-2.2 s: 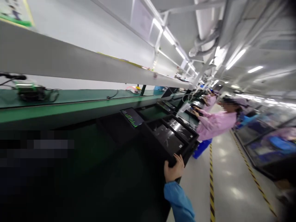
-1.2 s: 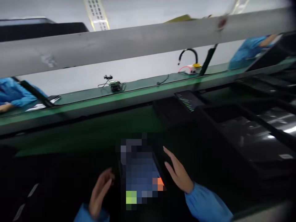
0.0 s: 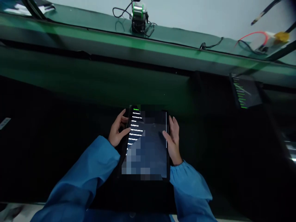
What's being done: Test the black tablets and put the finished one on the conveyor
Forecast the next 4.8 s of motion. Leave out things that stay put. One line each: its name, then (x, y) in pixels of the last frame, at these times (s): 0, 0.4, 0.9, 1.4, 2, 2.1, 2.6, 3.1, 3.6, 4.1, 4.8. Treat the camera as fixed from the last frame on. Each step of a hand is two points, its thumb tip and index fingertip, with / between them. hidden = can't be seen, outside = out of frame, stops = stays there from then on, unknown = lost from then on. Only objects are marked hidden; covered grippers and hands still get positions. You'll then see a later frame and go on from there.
black tablet: (146, 143) (146, 147) (146, 149) (145, 150) (144, 150) (146, 150) (145, 151) (143, 151) (143, 153) (144, 150) (145, 152)
left hand: (131, 127)/(125, 110) (132, 127)/(126, 113) (132, 126)/(129, 115) (126, 176)/(129, 128) (130, 166)/(129, 130) (130, 167)/(130, 131) (130, 180)/(131, 132) (127, 132)/(126, 124) (127, 132)/(129, 137) stops
right hand: (165, 131)/(172, 118) (162, 138)/(173, 123) (157, 147)/(172, 123) (182, 129)/(183, 122) (160, 154)/(179, 126) (156, 163)/(175, 130) (155, 159)/(172, 131) (159, 142)/(165, 126) (171, 146)/(160, 154) (164, 140)/(160, 129) (169, 135)/(172, 123)

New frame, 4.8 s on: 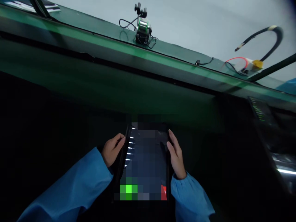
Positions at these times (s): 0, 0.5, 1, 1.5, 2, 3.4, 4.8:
clear protective film: hidden (145, 160) (145, 160) (145, 160) (145, 160) (179, 111) (170, 152)
right hand: (169, 144)/(171, 132) (138, 201)/(146, 179) (144, 202)/(149, 204) (159, 149)/(161, 136) (142, 205)/(149, 204) (229, 106)/(231, 108) (183, 180)/(183, 181)

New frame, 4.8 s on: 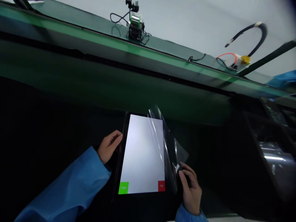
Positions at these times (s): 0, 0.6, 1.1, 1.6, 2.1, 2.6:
clear protective film: (167, 147) (164, 150) (165, 149) (168, 155) (147, 155) (143, 156)
right hand: (181, 172)/(180, 173) (177, 174)/(176, 177) (177, 174)/(177, 178) (176, 174)/(177, 178) (163, 193)/(163, 191) (150, 187)/(152, 173)

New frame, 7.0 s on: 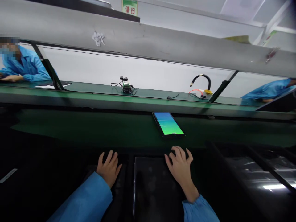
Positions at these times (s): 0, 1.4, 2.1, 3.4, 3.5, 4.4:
black tablet: (110, 192) (115, 183) hidden (107, 190) stops
black tablet: (156, 190) (160, 190) (163, 189) stops
left hand: (121, 163)/(120, 161) (134, 149)/(134, 145) unknown
right hand: (167, 155)/(168, 159) (174, 158)/(173, 156) (174, 183)/(182, 165) (170, 183)/(174, 164) (170, 184)/(173, 164) (168, 185)/(168, 166)

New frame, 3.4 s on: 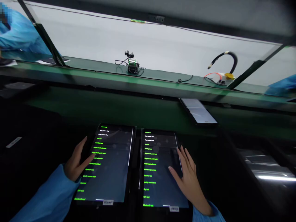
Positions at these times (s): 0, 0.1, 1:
left hand: (92, 152)/(86, 137) (92, 152)/(86, 137) (95, 154)/(97, 143)
right hand: (171, 165)/(177, 149) (171, 166)/(176, 149) (168, 167)/(171, 150)

